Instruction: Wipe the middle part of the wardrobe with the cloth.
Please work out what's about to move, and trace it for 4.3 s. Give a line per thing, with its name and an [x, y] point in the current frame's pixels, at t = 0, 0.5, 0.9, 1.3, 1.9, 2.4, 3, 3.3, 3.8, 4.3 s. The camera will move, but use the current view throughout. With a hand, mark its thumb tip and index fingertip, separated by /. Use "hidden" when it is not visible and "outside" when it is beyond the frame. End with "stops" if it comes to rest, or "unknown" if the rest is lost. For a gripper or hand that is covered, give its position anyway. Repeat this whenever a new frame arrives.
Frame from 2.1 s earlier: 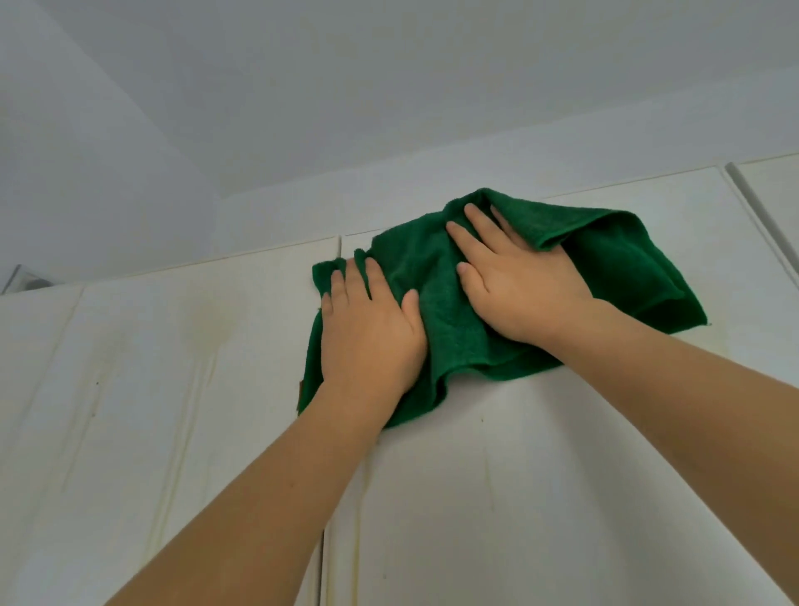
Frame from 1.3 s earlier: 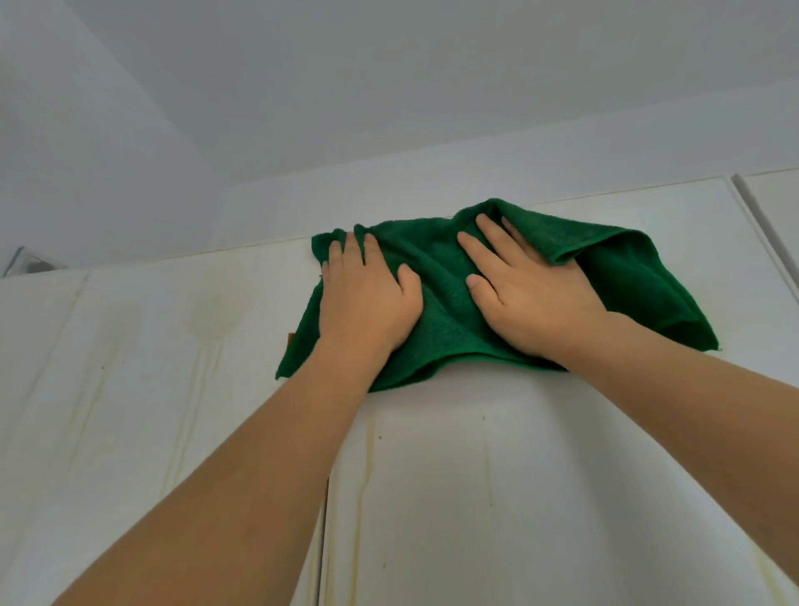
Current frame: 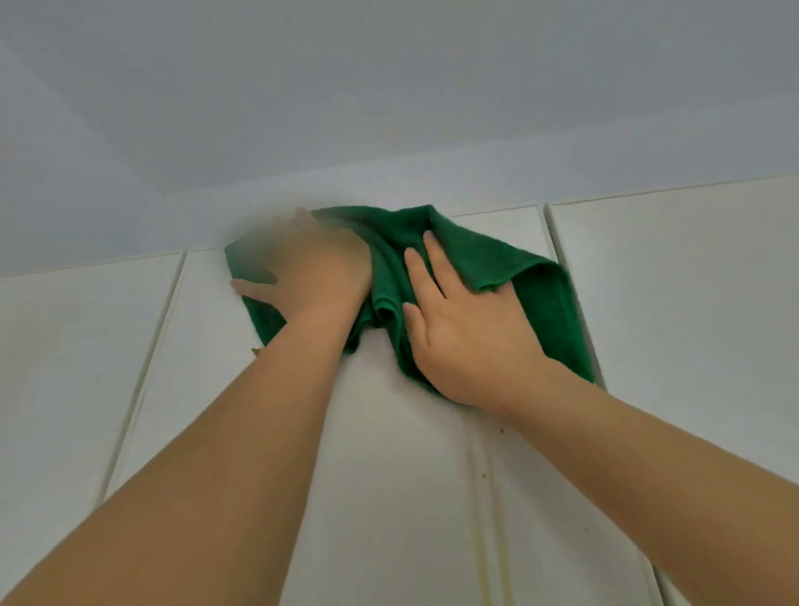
green cloth: [397, 290] [424, 305] [431, 308] [372, 328] [266, 354] [237, 403] [224, 434] [212, 458] [210, 458] [212, 480]
left hand: [330, 238]/[298, 207] [359, 245]/[333, 210] [382, 294]/[357, 244] [296, 330]/[279, 280] [205, 400]/[202, 340] [196, 443]/[186, 376] [166, 425]/[163, 368] [135, 497]/[153, 422] [143, 443]/[163, 385] [131, 507]/[142, 447]
right hand: [411, 296]/[416, 242] [457, 313]/[456, 253] [455, 285]/[459, 236] [389, 296]/[402, 241] [259, 315]/[278, 265] [238, 366]/[255, 309] [226, 420]/[252, 356] [229, 428]/[250, 358] [229, 437]/[253, 366] [225, 438]/[255, 367]

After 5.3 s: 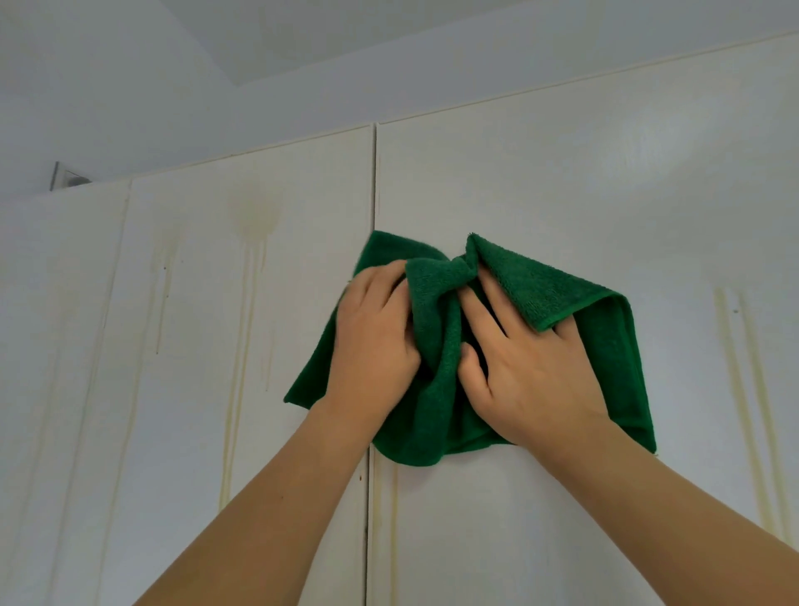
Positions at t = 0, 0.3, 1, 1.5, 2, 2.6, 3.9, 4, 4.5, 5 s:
green cloth: [449, 344] [450, 345] [450, 338] [449, 340] [449, 338] [459, 369] [672, 375] [698, 417] [713, 439] [604, 407]
left hand: [418, 305]/[424, 273] [411, 308]/[400, 280] [371, 259]/[373, 251] [370, 265]/[376, 263] [413, 286]/[400, 270] [422, 362]/[389, 310] [572, 289]/[504, 247] [607, 335]/[542, 280] [586, 346]/[541, 295] [530, 329]/[493, 271]
right hand: [470, 337]/[472, 275] [475, 340]/[471, 277] [472, 340]/[472, 282] [472, 341]/[473, 281] [470, 340]/[475, 282] [468, 345]/[466, 287] [725, 405]/[753, 327] [733, 461]/[735, 373] [777, 477]/[790, 388] [652, 430]/[670, 348]

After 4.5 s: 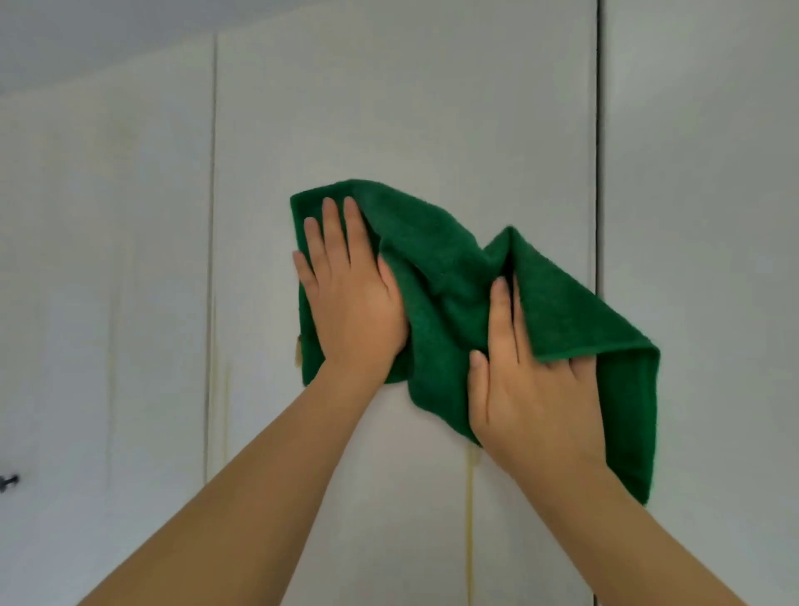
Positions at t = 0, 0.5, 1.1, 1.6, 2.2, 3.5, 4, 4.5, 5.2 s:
green cloth: [456, 325] [386, 301] [327, 314] [303, 335] [301, 348] [408, 339] [343, 327] [295, 411] [284, 435]
left hand: [379, 250]/[340, 204] [344, 237]/[312, 184] [231, 331]/[199, 290] [236, 330]/[231, 293] [241, 371]/[243, 338] [306, 342]/[261, 298] [277, 288]/[248, 238] [251, 404]/[243, 374] [235, 417]/[224, 373]
right hand: [482, 350]/[513, 282] [400, 316]/[427, 249] [352, 294]/[371, 230] [325, 316]/[340, 253] [317, 322]/[329, 258] [454, 332]/[475, 264] [369, 337]/[396, 273] [313, 403]/[329, 340] [302, 423]/[313, 360]

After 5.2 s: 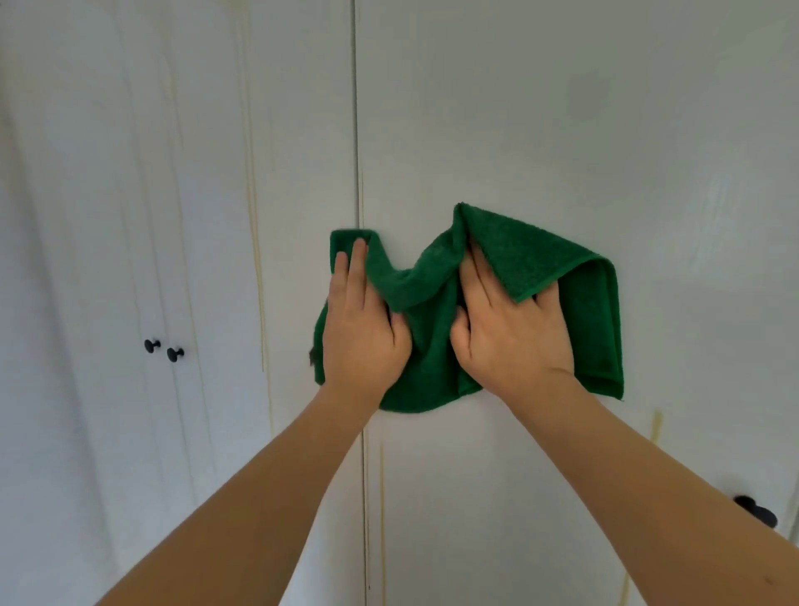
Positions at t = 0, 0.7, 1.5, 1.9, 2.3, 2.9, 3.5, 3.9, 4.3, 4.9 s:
green cloth: [443, 312] [438, 318] [438, 320] [437, 321] [441, 315] [443, 301] [444, 320] [622, 270] [528, 319] [470, 333]
left hand: [392, 294]/[373, 253] [348, 315]/[342, 305] [360, 346]/[360, 322] [365, 354]/[366, 319] [394, 298]/[355, 247] [418, 270]/[391, 220] [394, 287]/[358, 249] [507, 252]/[459, 213] [476, 272]/[467, 213] [401, 313]/[366, 271]
right hand: [465, 300]/[476, 236] [467, 298]/[475, 232] [467, 300]/[474, 234] [468, 300]/[474, 233] [468, 299]/[478, 237] [466, 291]/[475, 232] [464, 321]/[474, 261] [686, 261]/[733, 181] [568, 315]/[614, 262] [499, 325]/[523, 264]

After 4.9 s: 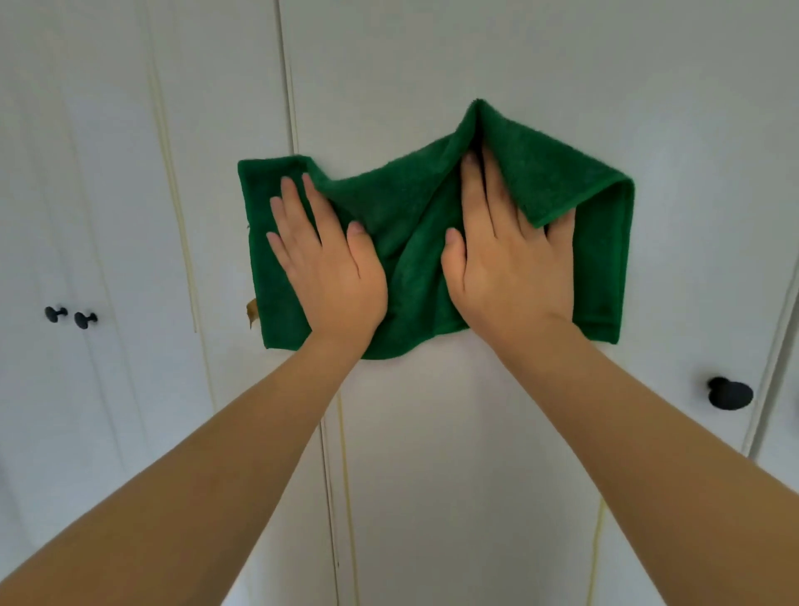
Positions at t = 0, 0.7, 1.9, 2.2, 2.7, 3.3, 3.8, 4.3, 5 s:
green cloth: [427, 244] [425, 316] [453, 409] [496, 386] [489, 414] [493, 421] [452, 378] [442, 397] [447, 433]
left hand: [347, 228]/[304, 184] [348, 307]/[311, 251] [391, 347]/[348, 292] [419, 373]/[372, 319] [424, 377]/[377, 325] [425, 376]/[379, 325] [416, 372]/[428, 307] [381, 389]/[349, 334] [391, 414]/[355, 360]
right hand: [458, 226]/[482, 151] [455, 322]/[486, 256] [482, 452]/[500, 391] [553, 380]/[572, 308] [532, 429]/[567, 365] [534, 450]/[585, 395] [466, 390]/[515, 326] [466, 400]/[508, 340] [460, 432]/[491, 376]

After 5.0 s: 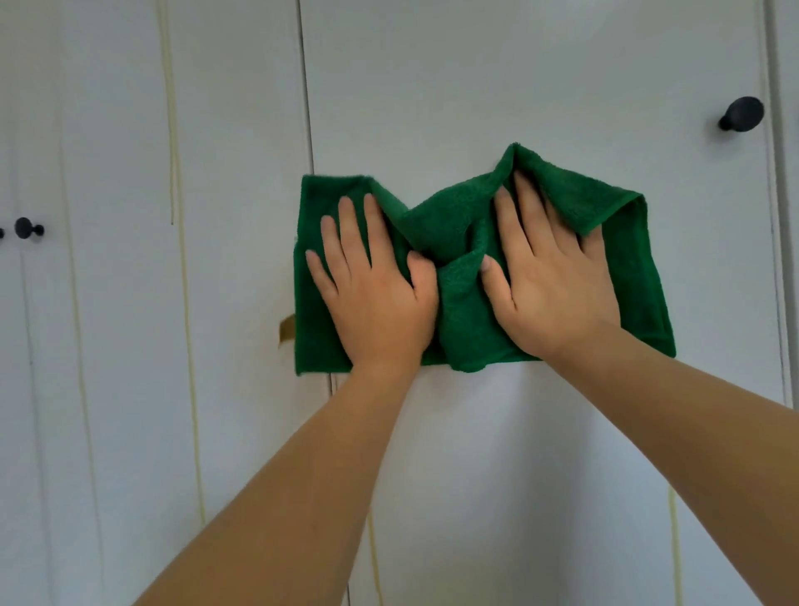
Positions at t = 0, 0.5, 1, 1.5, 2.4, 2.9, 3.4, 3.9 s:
green cloth: [472, 269] [541, 230] [561, 287] [538, 293] [489, 402] [492, 406] [489, 406] [483, 399]
left hand: [407, 259]/[364, 205] [464, 216]/[396, 167] [486, 270]/[438, 206] [465, 280]/[461, 211] [413, 441]/[361, 387] [402, 462]/[356, 413] [376, 471]/[330, 417] [370, 441]/[333, 392]
right hand: [489, 250]/[513, 184] [603, 203]/[625, 133] [631, 275]/[663, 207] [587, 278]/[631, 215] [514, 366]/[516, 296] [513, 365]/[514, 297] stops

